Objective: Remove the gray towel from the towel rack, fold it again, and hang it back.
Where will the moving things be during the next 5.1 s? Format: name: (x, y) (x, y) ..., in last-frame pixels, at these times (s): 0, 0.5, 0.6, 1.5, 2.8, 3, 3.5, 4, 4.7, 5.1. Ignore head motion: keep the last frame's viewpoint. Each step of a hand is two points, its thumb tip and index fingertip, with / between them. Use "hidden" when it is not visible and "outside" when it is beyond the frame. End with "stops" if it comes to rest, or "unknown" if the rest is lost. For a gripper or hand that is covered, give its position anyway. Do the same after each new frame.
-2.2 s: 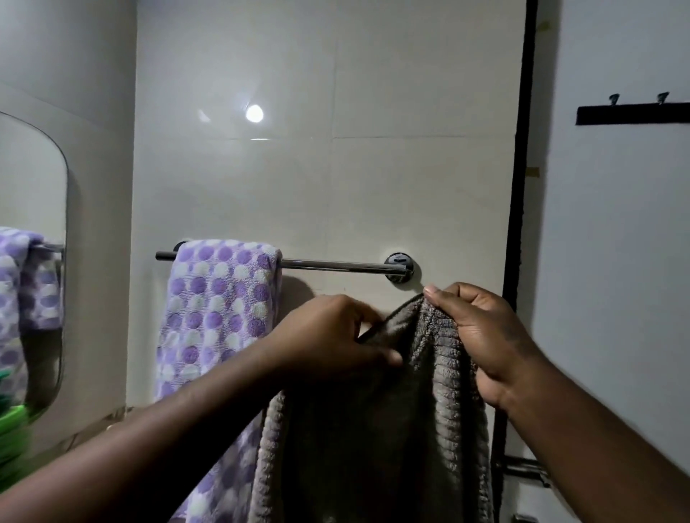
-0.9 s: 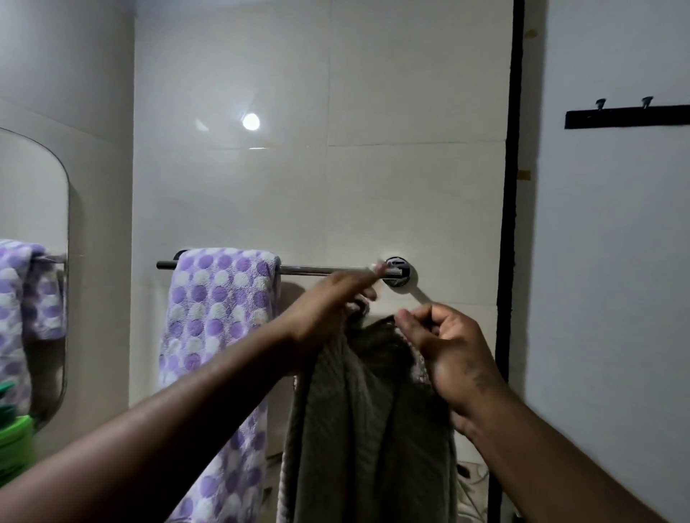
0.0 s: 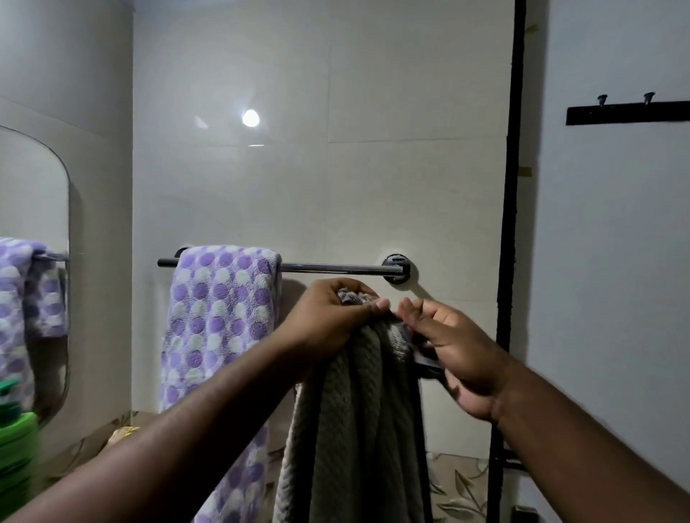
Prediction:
gray ribbed towel: (356, 421) (362, 428) (361, 426) (370, 453) (371, 459) (370, 453) (369, 472) (374, 459) (382, 479) (387, 472)
left hand: (391, 302)/(384, 308) (396, 339)/(380, 315) (386, 334)/(384, 299) (380, 336)/(369, 328) (382, 347)/(379, 348) (363, 344)/(353, 343) (389, 359)/(377, 365) (353, 337)/(336, 343) (394, 352)/(395, 341) (379, 367)/(355, 387)
right hand: (398, 306)/(386, 322) (375, 313)/(387, 322) (377, 306)/(393, 315) (401, 344)/(404, 349) (399, 374)/(404, 375) (436, 370)/(425, 366) (409, 377)/(410, 369) (464, 373)/(470, 375) (376, 391)/(396, 389) (410, 370)/(426, 371)

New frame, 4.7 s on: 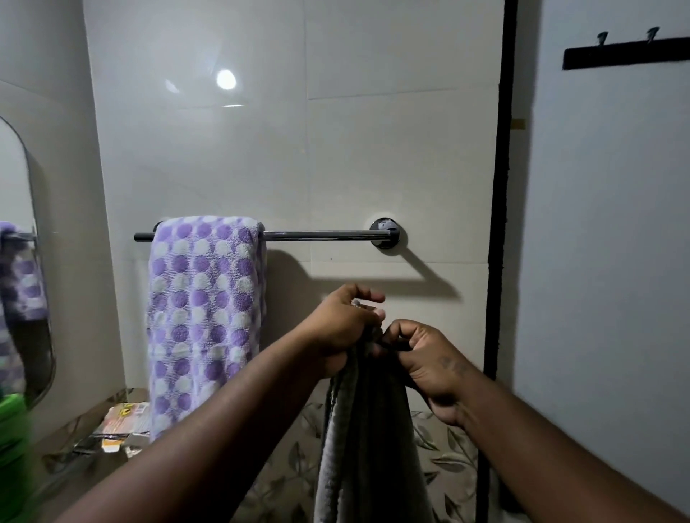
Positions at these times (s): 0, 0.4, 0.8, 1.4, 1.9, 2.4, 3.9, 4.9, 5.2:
gray ribbed towel: (371, 437) (377, 431) (396, 420) (389, 437) (399, 461) (401, 446) (388, 511) (405, 500) (388, 492)
left hand: (382, 315)/(383, 304) (366, 330)/(343, 351) (362, 326)/(378, 319) (386, 341)/(378, 330) (391, 343)/(382, 336) (395, 342)/(386, 332) (384, 370)/(386, 378) (386, 408)/(377, 407) (399, 379)/(394, 371)
right hand: (363, 353)/(384, 350) (399, 331)/(414, 332) (414, 309)/(426, 317) (379, 331)/(377, 329) (397, 355)/(394, 338) (398, 327)/(389, 336) (385, 382)/(394, 391) (400, 369)/(391, 333) (386, 377)/(389, 387)

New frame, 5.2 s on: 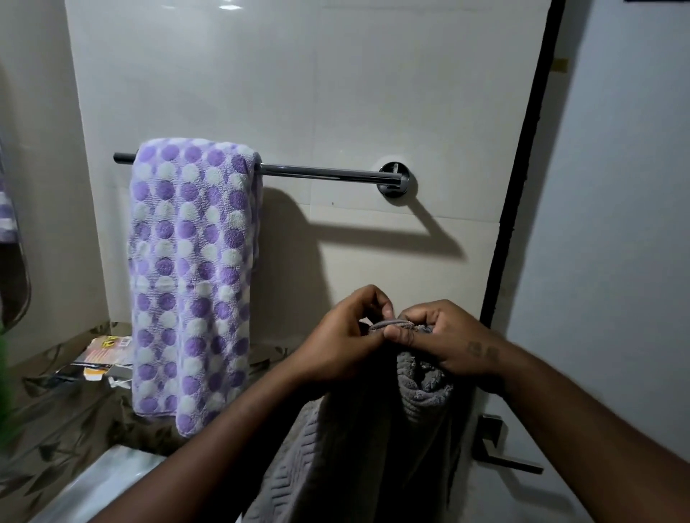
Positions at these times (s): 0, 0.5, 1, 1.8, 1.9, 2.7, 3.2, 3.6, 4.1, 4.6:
gray ribbed towel: (375, 437) (369, 425) (383, 402) (371, 375) (371, 378) (385, 402) (381, 387) (377, 369) (383, 339) (357, 319)
left hand: (397, 330)/(392, 321) (378, 307)/(363, 315) (361, 318)/(343, 320) (284, 277)/(262, 297) (281, 271)/(283, 286) (394, 279)/(380, 275) (378, 252)/(383, 246) (396, 263)/(376, 229) (346, 311)/(322, 279) (239, 255)/(223, 271)
right hand: (384, 326)/(385, 338) (374, 341)/(362, 293) (391, 329)/(380, 269) (422, 269)/(436, 269) (418, 255)/(434, 254) (389, 275)/(398, 267) (409, 268)/(407, 251) (410, 224)/(423, 204) (425, 176)/(448, 154) (458, 165)/(488, 149)

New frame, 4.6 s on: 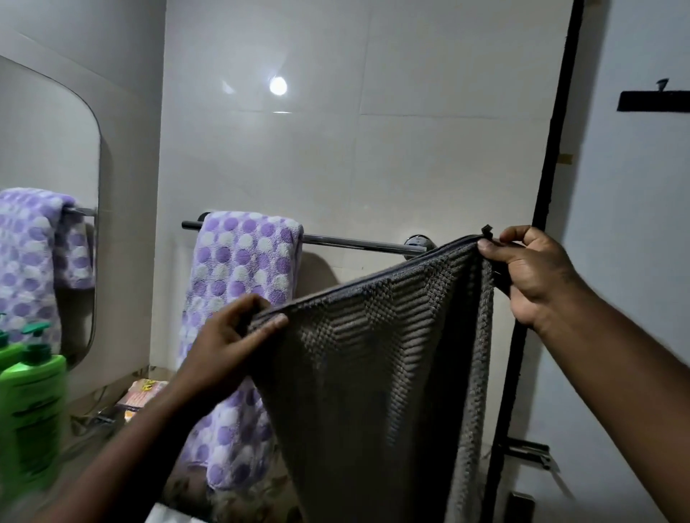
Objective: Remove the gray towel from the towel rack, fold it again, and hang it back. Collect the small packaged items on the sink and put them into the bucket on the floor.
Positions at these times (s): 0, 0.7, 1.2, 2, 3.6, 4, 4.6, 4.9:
gray ribbed towel: (388, 383) (386, 400) (397, 381) (348, 295) (348, 322) (338, 333) stops
left hand: (289, 320)/(273, 332) (357, 260)/(357, 265) (409, 268)/(403, 217) (349, 152)/(348, 125) (309, 275)/(295, 236) (290, 388)/(268, 346) (135, 421)/(115, 394) (123, 413)/(109, 403)
right hand: (477, 246)/(503, 236) (428, 274)/(419, 265) (434, 276)/(437, 253) (407, 153)/(418, 159) (323, 318)/(314, 267) (298, 401)/(283, 355) (132, 437)/(144, 388) (161, 407)/(191, 372)

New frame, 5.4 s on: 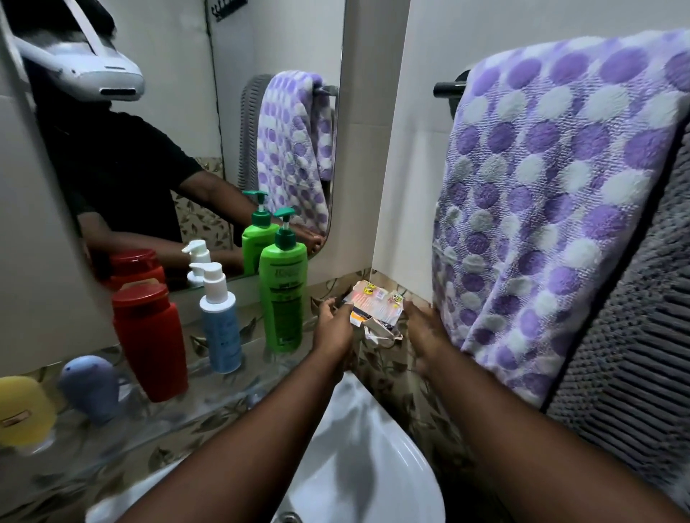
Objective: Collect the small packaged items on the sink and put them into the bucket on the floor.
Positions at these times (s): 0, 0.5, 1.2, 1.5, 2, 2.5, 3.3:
bunch of small colorful packets: (375, 310) (382, 311) (383, 275) (294, 282) outside outside outside
left hand: (348, 303)/(338, 298) (359, 329)/(364, 308) (346, 289)/(342, 262) (221, 270)/(239, 269) outside unknown
right hand: (404, 301)/(398, 312) (389, 317)/(383, 317) (375, 272)/(373, 277) (299, 268)/(306, 284) outside outside outside

